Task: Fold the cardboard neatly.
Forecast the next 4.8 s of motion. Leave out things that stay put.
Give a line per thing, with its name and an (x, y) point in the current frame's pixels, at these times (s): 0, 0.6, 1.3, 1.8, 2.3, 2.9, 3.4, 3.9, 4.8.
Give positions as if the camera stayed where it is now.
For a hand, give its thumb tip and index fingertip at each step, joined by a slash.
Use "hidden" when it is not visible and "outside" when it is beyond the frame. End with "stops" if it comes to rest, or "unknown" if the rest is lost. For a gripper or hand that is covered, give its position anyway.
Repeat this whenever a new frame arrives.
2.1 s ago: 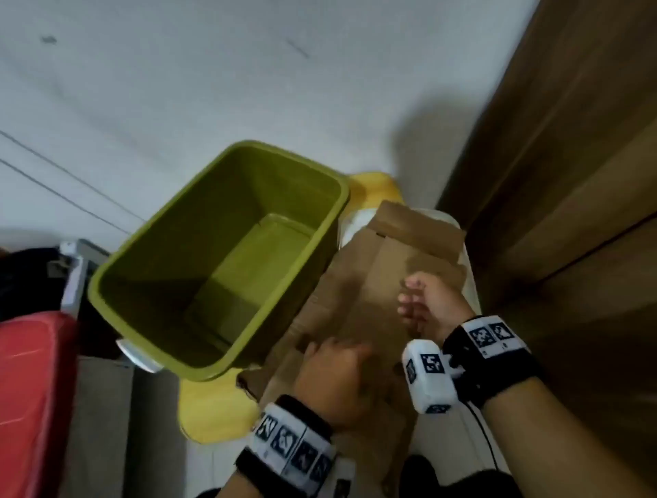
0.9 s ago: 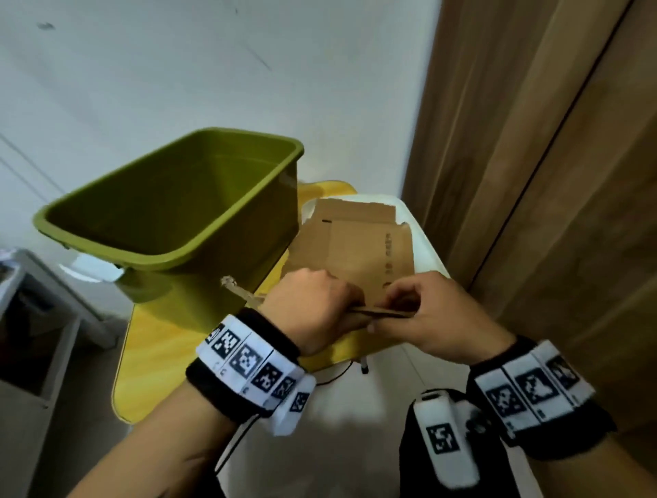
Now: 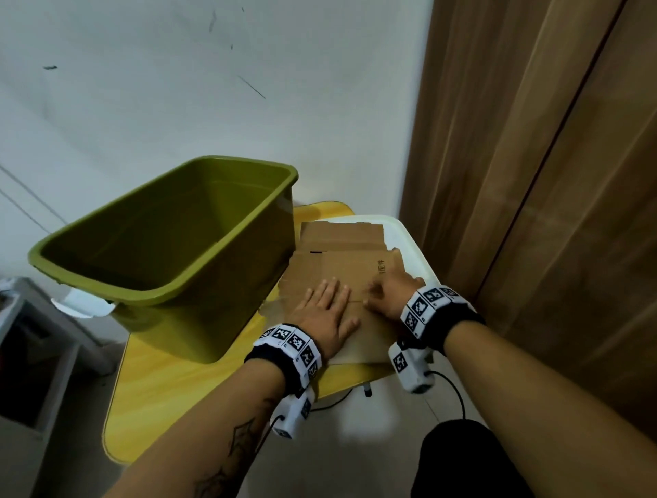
brown cardboard: (341, 293) (342, 292) (340, 296) (344, 293) (343, 306) (339, 303) (337, 298) (337, 299) (336, 315)
left hand: (357, 315)/(347, 283) (355, 317)/(345, 288) (331, 371)/(331, 312) (320, 356)/(322, 339) (325, 349)/(320, 323) (333, 319)/(323, 256) (325, 305)/(323, 279) (335, 318)/(322, 285) (320, 326)/(314, 315)
right hand: (362, 302)/(369, 295) (364, 346)/(372, 309) (385, 369)/(373, 327) (398, 340)/(377, 333) (366, 341)/(376, 302) (357, 308)/(365, 256) (361, 312)/(362, 287) (344, 326)/(359, 292) (362, 314)/(366, 313)

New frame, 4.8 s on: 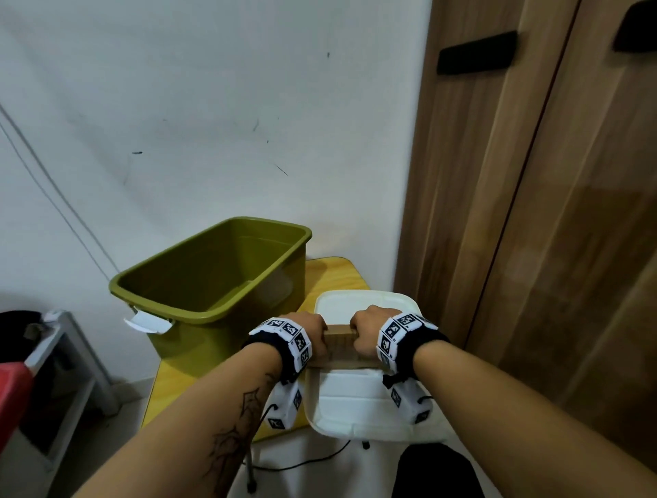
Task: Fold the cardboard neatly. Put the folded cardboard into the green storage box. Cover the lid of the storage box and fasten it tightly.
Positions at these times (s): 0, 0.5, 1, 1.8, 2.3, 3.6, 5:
brown cardboard: (339, 346) (333, 340) (335, 335) (355, 208) (265, 223) (234, 280) hidden
green storage box: (219, 287) (219, 287) (219, 287) (219, 287) (219, 287) (228, 295) (269, 334)
white plastic lid: (372, 361) (372, 361) (372, 361) (372, 361) (372, 361) (375, 327) (271, 260)
left hand: (326, 352)/(322, 345) (349, 316)/(338, 318) (333, 310)/(333, 311) (331, 253)/(307, 240) (253, 234)/(248, 247) (189, 283)/(181, 288) (224, 286)/(216, 269)
right hand: (360, 343)/(363, 343) (359, 346)/(357, 333) (362, 342)/(355, 329) (351, 227)/(360, 219) (256, 218)/(273, 224) (425, 361)/(439, 365) (248, 269)/(279, 249)

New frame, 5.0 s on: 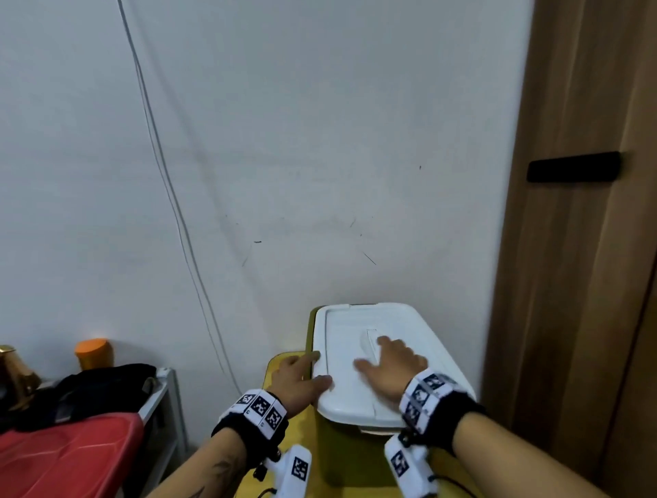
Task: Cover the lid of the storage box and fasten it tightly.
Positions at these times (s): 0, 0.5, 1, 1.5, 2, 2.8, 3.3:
green storage box: (372, 436) (372, 433) (375, 438) (378, 445) (384, 450) (418, 455) (415, 456)
white plastic lid: (378, 357) (366, 350) (368, 351) (372, 354) (399, 361) (414, 374) (414, 373)
left hand: (332, 377)/(319, 355) (317, 371)/(322, 355) (363, 387)/(360, 371) (384, 419)/(359, 390) (354, 384)/(342, 368) (329, 366)/(316, 359) (327, 363)/(317, 362)
right hand: (354, 362)/(379, 343) (413, 361)/(426, 351) (425, 358)/(429, 349) (396, 422)/(400, 382) (379, 423)/(400, 405) (505, 379)/(523, 396) (507, 373)/(514, 376)

